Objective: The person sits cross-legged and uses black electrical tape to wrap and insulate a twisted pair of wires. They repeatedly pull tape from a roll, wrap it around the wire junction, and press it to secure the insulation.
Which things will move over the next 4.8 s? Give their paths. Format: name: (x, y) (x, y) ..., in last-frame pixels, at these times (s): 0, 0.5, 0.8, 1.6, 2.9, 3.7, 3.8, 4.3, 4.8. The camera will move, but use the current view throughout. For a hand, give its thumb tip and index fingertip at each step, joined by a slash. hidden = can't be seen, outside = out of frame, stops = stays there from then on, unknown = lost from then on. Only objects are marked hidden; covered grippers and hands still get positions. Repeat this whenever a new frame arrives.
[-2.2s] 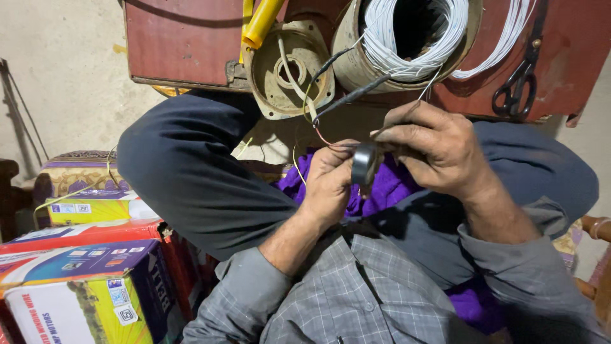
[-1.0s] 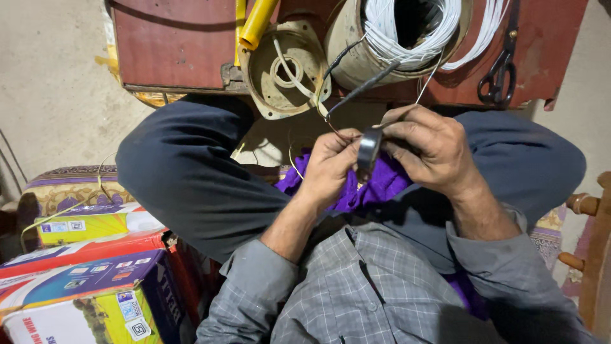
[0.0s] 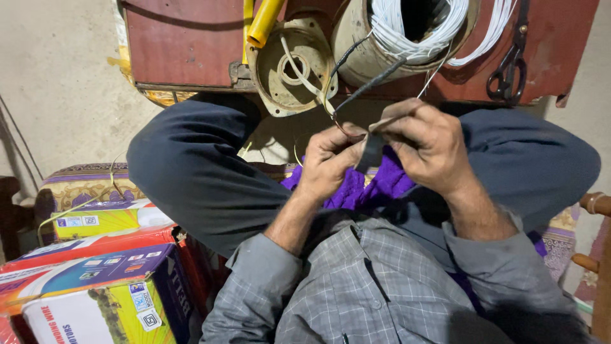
black electrical tape roll: (370, 150) (356, 133) (361, 148) (360, 150) (344, 150) (368, 229) (337, 192) (329, 181) (356, 158)
thin red and white spliced wire: (368, 133) (355, 126) (364, 133) (359, 125) (361, 128) (358, 107) (352, 118) (350, 127) (363, 119)
left hand: (365, 146)/(369, 140) (355, 134)/(354, 88) (355, 142)/(363, 125) (353, 133)/(359, 102) (336, 148)/(335, 125) (364, 232)/(371, 228) (351, 187)/(361, 178) (329, 172)/(335, 167) (339, 154)/(355, 129)
right hand: (388, 138)/(381, 126) (371, 122)/(382, 124) (379, 141)/(376, 125) (367, 124)/(383, 128) (381, 135)/(385, 117) (366, 109)/(363, 99) (363, 116)/(359, 102) (347, 130)/(346, 122) (378, 153)/(366, 140)

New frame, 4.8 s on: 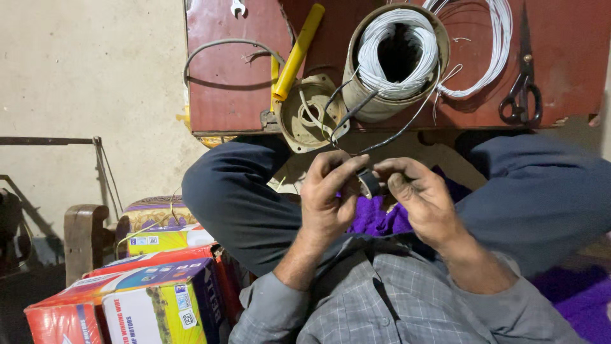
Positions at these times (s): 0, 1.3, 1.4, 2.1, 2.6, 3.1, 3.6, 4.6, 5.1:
black electrical tape roll: (368, 183) (370, 202) (372, 202) (380, 165) (381, 146) (377, 147) (380, 155) (360, 162) (369, 138)
thick black-taped wire splice: (358, 108) (358, 108) (358, 108) (352, 110) (365, 124) (367, 129) (369, 127) (375, 133) (372, 119)
left hand: (352, 180)/(362, 157) (350, 189)/(348, 193) (349, 188)/(350, 194) (335, 148)/(327, 122) (348, 153)/(327, 110) (354, 154)/(356, 138) (345, 160)/(353, 147) (350, 178)/(362, 153) (353, 161)/(347, 159)
right hand: (390, 179)/(379, 167) (372, 193)/(361, 180) (375, 194)/(363, 181) (392, 157)/(383, 141) (384, 136)/(379, 126) (385, 137)/(376, 123) (384, 143)/(375, 130) (371, 181)/(367, 133) (356, 138)/(363, 119)

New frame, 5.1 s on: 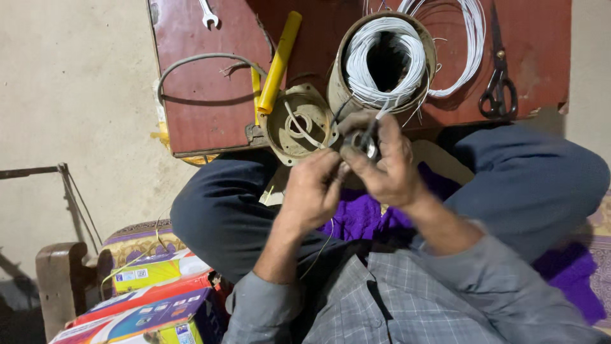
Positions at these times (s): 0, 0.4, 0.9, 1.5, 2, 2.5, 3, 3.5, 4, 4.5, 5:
black electrical tape roll: (363, 146) (368, 172) (330, 154) (365, 170) (355, 182) (362, 153) (359, 154) (355, 147) (360, 146) (356, 168) (377, 167)
thick black-taped wire splice: (370, 131) (367, 146) (362, 145) (357, 150) (366, 149) (375, 150) (346, 130) (360, 122) (353, 136) (367, 144) (365, 154)
left hand: (347, 169)/(340, 167) (346, 165)/(339, 168) (334, 175)/(341, 161) (345, 173)/(343, 168) (334, 180)/(343, 155) (342, 178)/(350, 159) (336, 153)/(337, 145) (346, 157)/(343, 141) (346, 157)/(346, 147) (341, 178)/(345, 153) (352, 173)/(348, 160)
right hand: (350, 147)/(355, 128) (364, 165)/(354, 158) (350, 167)/(358, 144) (367, 167)/(352, 151) (374, 194)/(357, 172) (348, 147)/(341, 132) (359, 148)/(348, 137) (373, 157)/(361, 145) (355, 133)/(344, 130) (375, 175)/(362, 161) (374, 155)/(354, 149)

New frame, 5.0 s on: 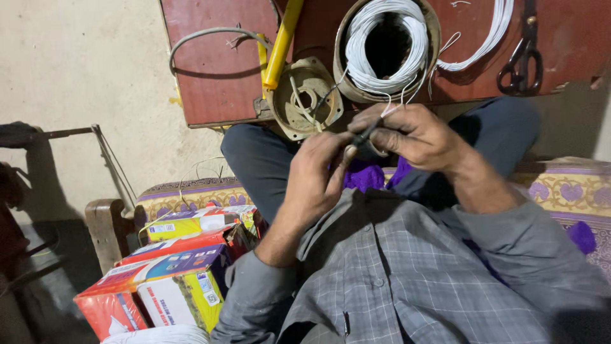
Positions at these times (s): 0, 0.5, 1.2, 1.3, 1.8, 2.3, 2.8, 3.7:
black electrical tape roll: (374, 147) (369, 155) (373, 145) (374, 146) (367, 153) (372, 144) (386, 148) (386, 139)
left hand: (351, 151)/(348, 138) (343, 154)/(344, 138) (351, 148)/(349, 135) (356, 147)/(353, 134) (345, 159)/(349, 136) (356, 149)/(353, 137) (352, 149)/(355, 130) (367, 140)/(363, 136)
right hand: (371, 135)/(353, 128) (385, 142)/(367, 140) (378, 126)/(357, 121) (375, 136)/(359, 125) (385, 151)/(369, 145) (365, 127)/(349, 124) (394, 132)/(381, 135) (383, 131)/(368, 124)

